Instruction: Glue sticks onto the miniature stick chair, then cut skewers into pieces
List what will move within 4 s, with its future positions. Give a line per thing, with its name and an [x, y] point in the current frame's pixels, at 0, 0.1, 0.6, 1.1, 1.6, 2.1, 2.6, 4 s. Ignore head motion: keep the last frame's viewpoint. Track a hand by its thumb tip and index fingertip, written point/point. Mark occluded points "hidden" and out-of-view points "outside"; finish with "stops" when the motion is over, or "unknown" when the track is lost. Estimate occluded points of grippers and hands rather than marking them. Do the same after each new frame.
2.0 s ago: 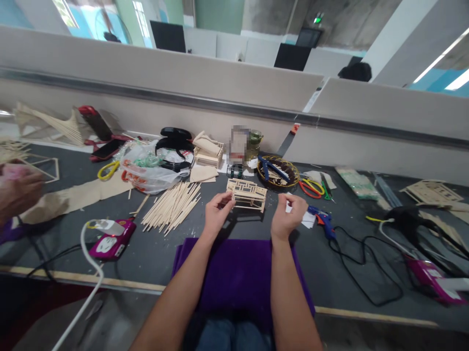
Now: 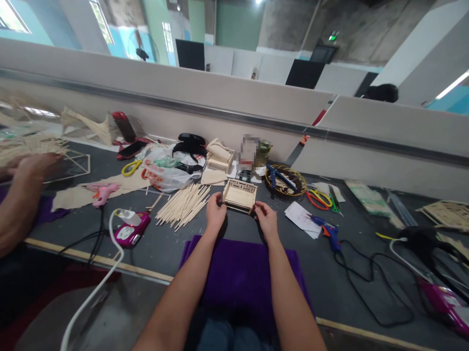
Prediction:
left hand: [223, 205]/[221, 194] [223, 206]/[222, 194] [226, 206]/[226, 195] [225, 206]/[225, 194] [228, 199]/[227, 195] [228, 195]/[227, 197] [228, 195]/[226, 194] [222, 201]/[221, 191]
right hand: [256, 207]/[254, 203] [256, 207]/[254, 203] [255, 208]/[253, 201] [253, 207]/[251, 201] [257, 202]/[254, 198] [259, 202]/[256, 199] [263, 201]/[257, 200] [250, 211]/[253, 194]

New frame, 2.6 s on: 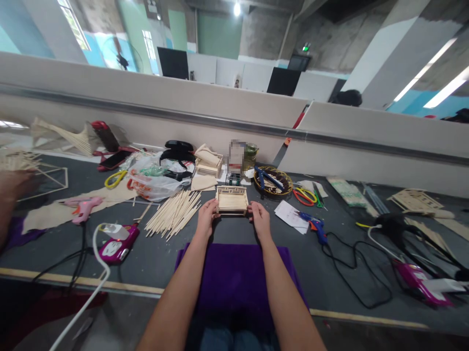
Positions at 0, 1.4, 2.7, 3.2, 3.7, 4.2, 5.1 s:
left hand: [219, 200]/[218, 199] [214, 206]/[212, 196] [222, 211]/[222, 193] [224, 207]/[223, 194] [222, 201]/[223, 197] [221, 207]/[217, 207] [215, 199]/[214, 202]
right hand: [253, 203]/[248, 202] [242, 214]/[243, 197] [255, 203]/[253, 198] [257, 202]/[254, 197] [256, 203]/[255, 204] [248, 210]/[250, 202] [247, 216]/[242, 203]

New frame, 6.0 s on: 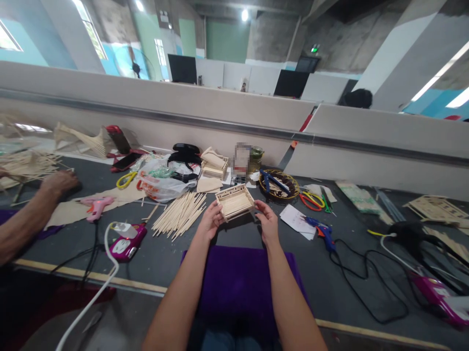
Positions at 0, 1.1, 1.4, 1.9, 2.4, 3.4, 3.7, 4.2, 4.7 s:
miniature wooden stick chair: [235, 203] [234, 208] [233, 208] [231, 207] [234, 204] [226, 201] [226, 201] [226, 198] [230, 194]
left hand: [223, 205]/[222, 200] [216, 204]/[222, 201] [215, 202]/[223, 202] [208, 200]/[221, 200] [221, 198]/[222, 194] [212, 211]/[204, 207] [227, 218]/[224, 215] [226, 203]/[224, 202] [235, 201]/[234, 199]
right hand: [257, 214]/[256, 201] [256, 208]/[256, 201] [254, 209]/[253, 202] [253, 210]/[251, 202] [253, 208]/[246, 202] [249, 209]/[250, 202] [249, 211]/[252, 202] [248, 210]/[251, 202] [246, 213]/[248, 204]

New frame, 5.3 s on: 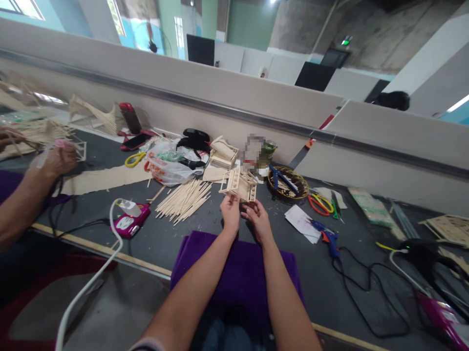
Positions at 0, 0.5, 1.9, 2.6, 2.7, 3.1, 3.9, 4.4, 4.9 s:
miniature wooden stick chair: [239, 185] [237, 184] [216, 169] stops
left hand: [241, 193]/[238, 191] [231, 184]/[230, 185] [216, 174]/[215, 173] [208, 170]/[214, 168] [207, 171]/[213, 169] [212, 175]/[213, 175] [267, 215]/[270, 203] [238, 189]/[240, 187] [242, 192]/[243, 188]
right hand: [247, 208]/[249, 199] [248, 207]/[251, 198] [246, 208]/[248, 199] [246, 209]/[247, 199] [245, 209]/[247, 199] [247, 208]/[247, 201] [239, 214]/[233, 207] [239, 213]/[230, 206] [255, 177]/[261, 167]

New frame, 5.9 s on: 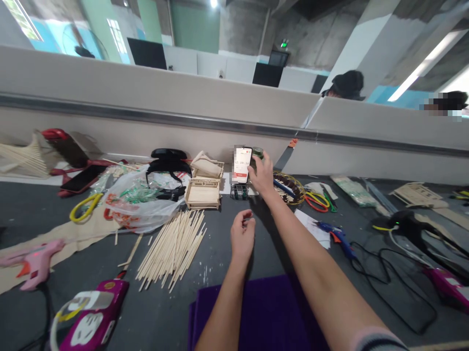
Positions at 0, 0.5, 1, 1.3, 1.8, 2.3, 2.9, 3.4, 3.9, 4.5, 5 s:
small bunch of wooden sticks: hidden hidden hidden hidden hidden hidden [208, 256] [211, 262] [219, 256] [231, 247] [235, 239]
left hand: [252, 220]/[252, 213] [227, 222]/[226, 215] [206, 241]/[202, 229] [205, 242]/[195, 229] [197, 254]/[180, 246] [188, 263]/[183, 265] [174, 259]/[174, 267] [176, 257]/[172, 257] [199, 253]/[196, 255] [225, 255]/[226, 259] [235, 253]/[233, 250]
right hand: [249, 166]/[252, 157] [236, 234]/[226, 230] [235, 236]/[226, 233] [236, 234]/[226, 232] [242, 232]/[233, 230] [240, 234]/[232, 233] [238, 235]/[229, 235] [224, 253]/[222, 257] [229, 249]/[229, 250] [230, 247]/[231, 247] [235, 242]/[228, 235]

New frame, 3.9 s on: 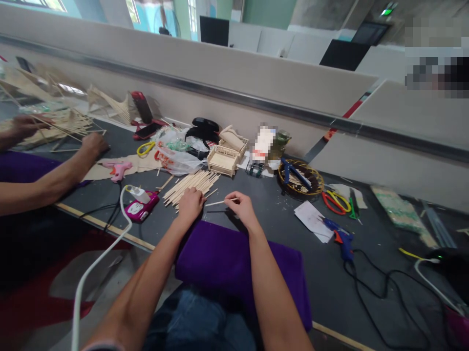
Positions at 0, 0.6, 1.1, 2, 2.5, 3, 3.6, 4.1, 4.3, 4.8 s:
small bunch of wooden sticks: [218, 203] [229, 201] [234, 197] [244, 195] [249, 193] [248, 192] [248, 195] stops
thin wooden stick: hidden [203, 204] [203, 204] [204, 197] [235, 187] [243, 188] hidden hidden hidden hidden
left hand: [205, 198]/[203, 200] [223, 204]/[223, 208] [231, 207]/[230, 203] [201, 199]/[202, 202] [233, 190]/[236, 191] [253, 196]/[248, 195] [252, 201]/[249, 204] stops
right hand: [226, 200]/[226, 202] [227, 197]/[229, 200] [231, 195]/[229, 191] [239, 193]/[236, 193] [244, 192]/[240, 193] [248, 189]/[244, 183] [246, 191]/[241, 189] stops

